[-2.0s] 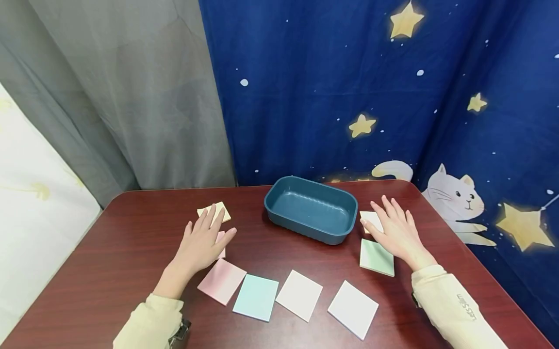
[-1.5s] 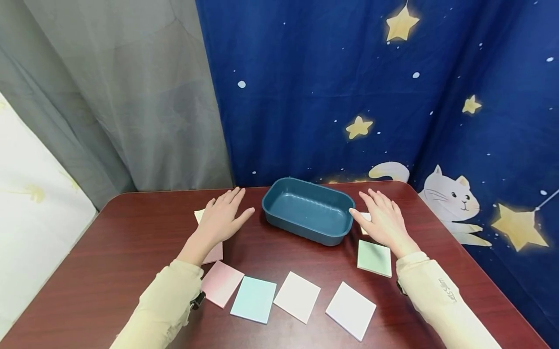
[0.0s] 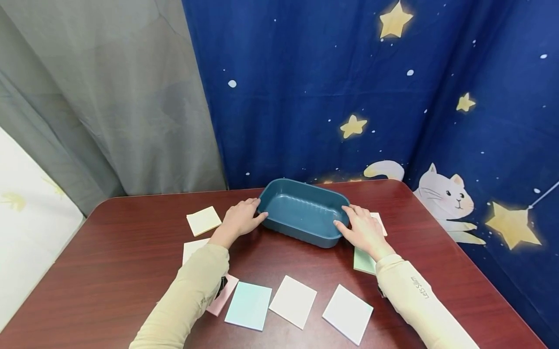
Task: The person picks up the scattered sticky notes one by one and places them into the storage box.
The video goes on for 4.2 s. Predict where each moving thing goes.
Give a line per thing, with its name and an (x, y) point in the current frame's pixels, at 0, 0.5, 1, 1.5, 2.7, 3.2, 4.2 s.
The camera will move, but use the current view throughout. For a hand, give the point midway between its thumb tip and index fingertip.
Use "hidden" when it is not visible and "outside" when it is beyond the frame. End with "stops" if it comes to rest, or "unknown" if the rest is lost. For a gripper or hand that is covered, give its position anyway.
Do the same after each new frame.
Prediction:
dark teal storage box: (304, 212) (304, 213) (300, 215) (295, 218) (294, 228) stops
left hand: (258, 207) (257, 209) (253, 218) (249, 232) (245, 249) (247, 240) (251, 235)
right hand: (335, 215) (334, 216) (331, 215) (328, 215) (326, 222) (331, 210) (362, 208)

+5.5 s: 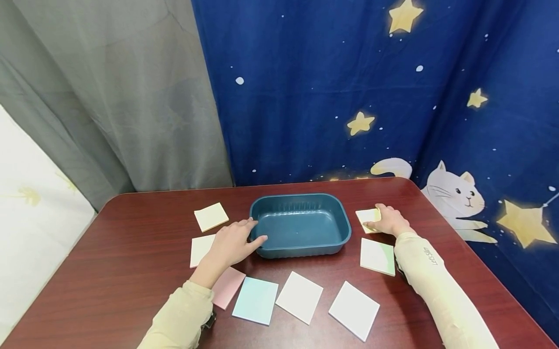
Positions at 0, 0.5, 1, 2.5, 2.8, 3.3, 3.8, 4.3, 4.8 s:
pale yellow sticky note pad: (372, 221) (370, 218) (370, 219) (345, 207) (335, 209) (323, 218) (322, 229) stops
right hand: (367, 215) (366, 213) (371, 210) (340, 188) (328, 191) (313, 201) (310, 215) (309, 219) (308, 222)

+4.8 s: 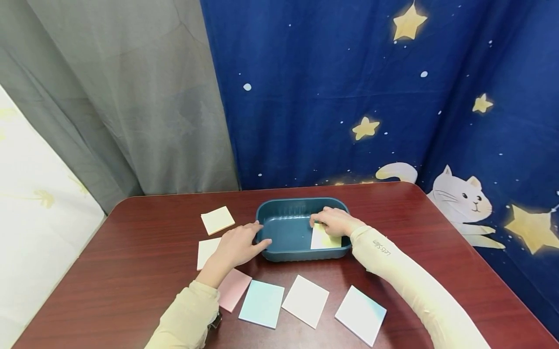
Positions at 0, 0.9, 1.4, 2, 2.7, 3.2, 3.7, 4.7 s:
right hand: (313, 225) (318, 220) (326, 217) (345, 217) (362, 230) (366, 245) (369, 255) (368, 260)

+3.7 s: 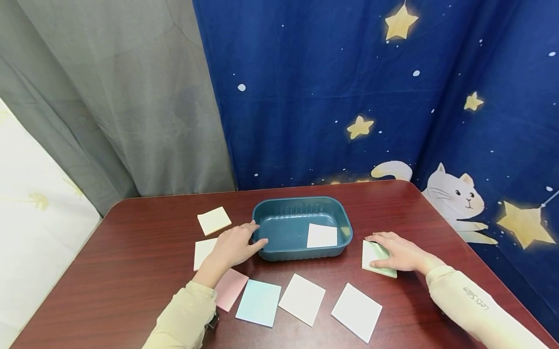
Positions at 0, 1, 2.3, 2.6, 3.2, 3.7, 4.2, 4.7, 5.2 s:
pale green sticky note pad: (379, 259) (379, 258) (379, 251) (380, 245) (378, 225) (361, 212) (344, 208) (329, 211) (323, 215)
right hand: (364, 253) (364, 258) (364, 250) (367, 244) (364, 224) (349, 213) (332, 211) (317, 214) (310, 220)

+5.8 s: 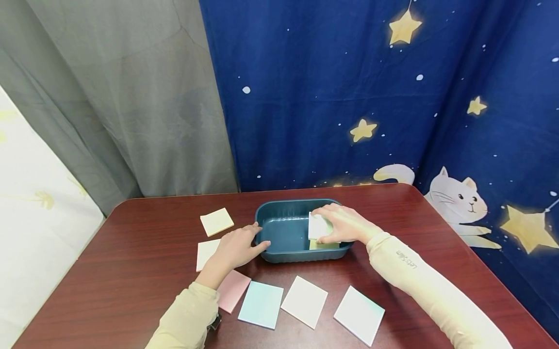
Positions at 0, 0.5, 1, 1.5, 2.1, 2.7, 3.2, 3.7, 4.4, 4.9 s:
pale green sticky note pad: (323, 226) (322, 233) (325, 236) stops
right hand: (310, 229) (309, 237) (310, 239) (311, 240) (309, 236) (317, 226) (327, 235) (334, 257) (344, 281) (352, 298)

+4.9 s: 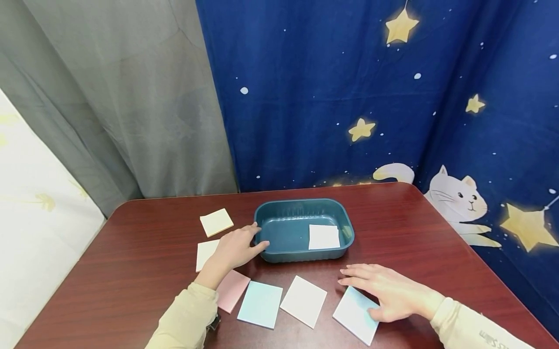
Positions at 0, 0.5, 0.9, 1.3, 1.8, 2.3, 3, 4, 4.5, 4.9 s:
pale blue sticky note pad: (358, 314) (358, 314) (358, 314) (360, 316) (358, 315) (357, 310) (357, 306) (354, 302) (349, 274) (341, 252)
right hand: (350, 297) (348, 305) (346, 308) (350, 318) (349, 316) (346, 312) (344, 310) (345, 284) (344, 260) (337, 239)

